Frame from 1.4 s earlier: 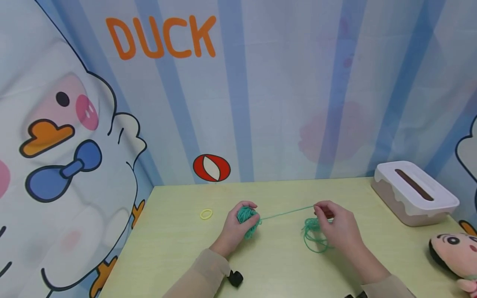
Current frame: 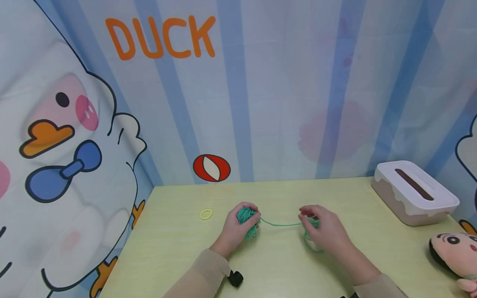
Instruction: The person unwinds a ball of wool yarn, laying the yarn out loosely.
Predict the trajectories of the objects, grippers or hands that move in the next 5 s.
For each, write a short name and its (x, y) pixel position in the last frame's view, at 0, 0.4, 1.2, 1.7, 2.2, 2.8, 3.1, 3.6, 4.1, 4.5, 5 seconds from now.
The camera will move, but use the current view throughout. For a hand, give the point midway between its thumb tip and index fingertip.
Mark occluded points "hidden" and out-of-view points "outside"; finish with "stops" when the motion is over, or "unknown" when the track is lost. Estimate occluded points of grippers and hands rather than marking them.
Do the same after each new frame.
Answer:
right hand: (295, 208) (263, 214) (289, 206) (317, 205) (334, 212) (307, 210) (275, 213) (270, 215) (294, 204) (317, 203) (336, 212)

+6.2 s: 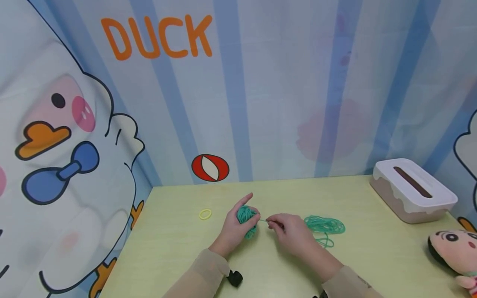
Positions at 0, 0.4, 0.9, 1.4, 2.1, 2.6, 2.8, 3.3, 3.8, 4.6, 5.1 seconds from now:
right hand: (265, 216) (280, 208) (299, 204) (321, 202) (332, 212) (276, 206) (262, 208) (268, 207) (293, 200) (334, 207) (324, 209)

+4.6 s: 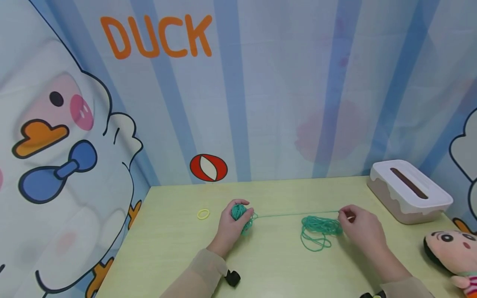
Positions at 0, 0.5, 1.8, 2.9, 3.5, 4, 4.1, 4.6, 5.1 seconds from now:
right hand: (332, 208) (322, 210) (277, 207) (329, 215) (280, 210) (259, 213) (261, 214) (284, 204) (320, 203)

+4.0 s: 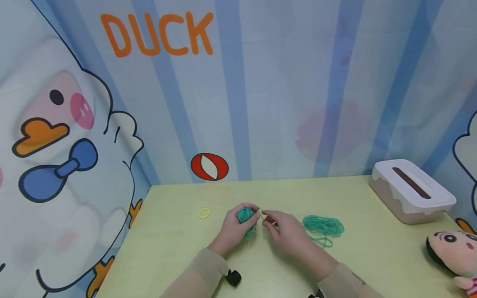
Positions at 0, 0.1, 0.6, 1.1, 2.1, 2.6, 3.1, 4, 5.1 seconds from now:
right hand: (260, 212) (262, 213) (285, 204) (321, 202) (305, 207) (259, 217) (282, 212) (332, 212) (260, 214)

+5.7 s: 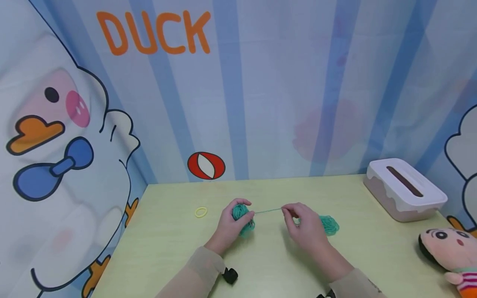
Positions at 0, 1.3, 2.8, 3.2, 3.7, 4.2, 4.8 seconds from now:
right hand: (279, 206) (327, 214) (282, 204) (303, 202) (325, 207) (307, 209) (253, 220)

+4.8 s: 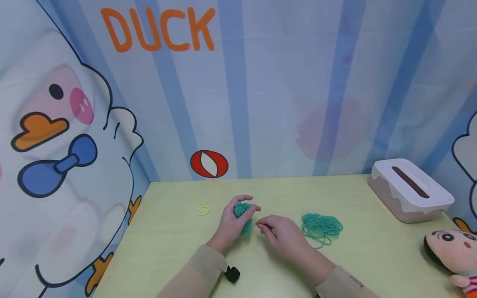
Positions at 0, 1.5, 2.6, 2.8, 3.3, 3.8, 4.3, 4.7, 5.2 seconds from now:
green yarn ball: (243, 215) (239, 212) (239, 212) (239, 212) (240, 212) (243, 212) (237, 211) stops
loose pile of green yarn: (321, 227) (321, 227) (314, 223) (311, 217) (317, 212) stops
left hand: (252, 198) (245, 196) (246, 195) (246, 195) (247, 196) (250, 197) (245, 195) stops
right hand: (256, 219) (328, 206) (308, 220) (306, 215) (284, 204) (257, 208) (291, 211) (318, 212) (328, 217)

